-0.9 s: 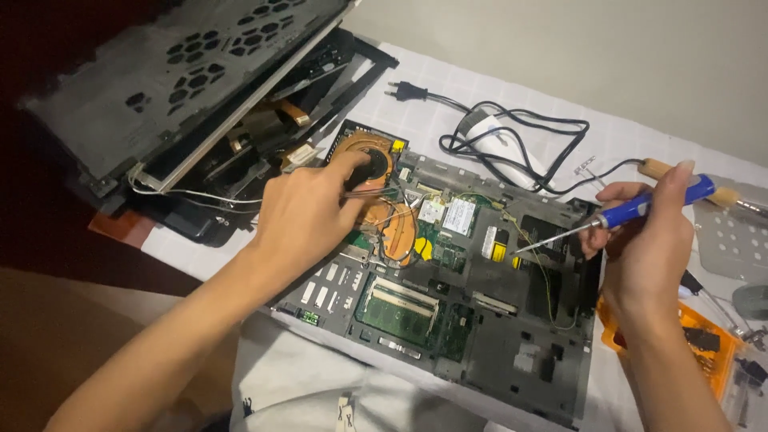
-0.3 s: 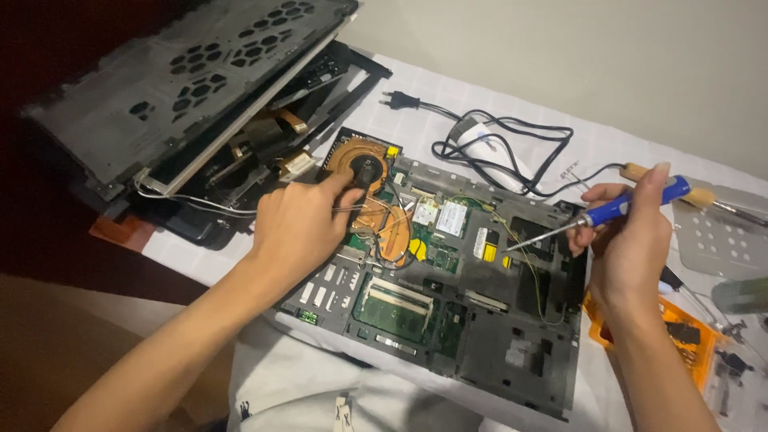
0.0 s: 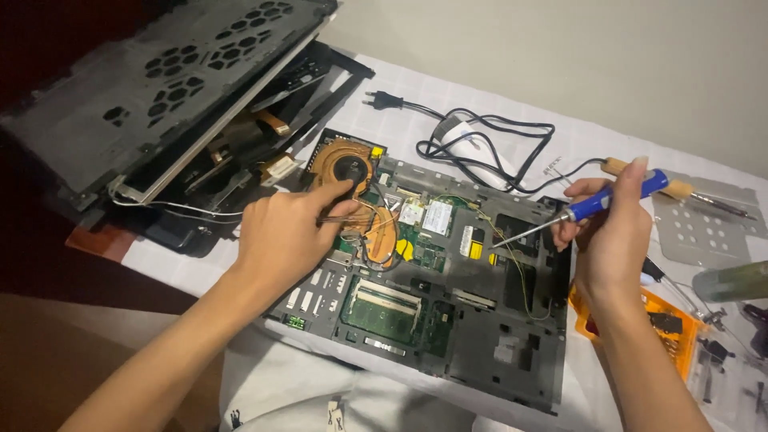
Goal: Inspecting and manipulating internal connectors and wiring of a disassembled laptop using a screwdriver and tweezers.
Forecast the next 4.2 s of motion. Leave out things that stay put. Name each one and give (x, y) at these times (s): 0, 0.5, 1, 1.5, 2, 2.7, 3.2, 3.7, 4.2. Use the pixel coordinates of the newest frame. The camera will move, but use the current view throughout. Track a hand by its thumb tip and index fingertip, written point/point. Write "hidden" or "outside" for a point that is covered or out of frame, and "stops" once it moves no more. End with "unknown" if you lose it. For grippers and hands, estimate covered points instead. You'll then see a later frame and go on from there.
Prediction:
blue-handled screwdriver: (586, 209) (592, 206) (591, 206) (590, 206) (589, 204) (580, 206) (449, 191) (444, 208) (399, 248)
metal tweezers: (340, 220) (345, 216) (345, 218) (345, 217) (347, 219) (414, 174) (362, 199) (339, 234) (346, 207)
thin pale laptop wire: (374, 223) (374, 223) (374, 223) (374, 223) (374, 223) (388, 213) (398, 206) (385, 241) (369, 251)
left hand: (352, 206)/(348, 184) (349, 200)/(343, 181) (344, 201)/(340, 181) (336, 201)/(342, 180) (347, 199)/(342, 183) (427, 184)/(435, 180) (365, 204)/(366, 214) (352, 237)/(356, 256) (349, 214)/(355, 233)
right hand: (643, 162)/(567, 196) (647, 161)/(570, 196) (646, 159)/(569, 196) (646, 161)/(569, 196) (644, 166)/(567, 192) (555, 195)/(544, 179) (431, 214)/(444, 218) (416, 235)/(423, 243) (383, 276)/(389, 276)

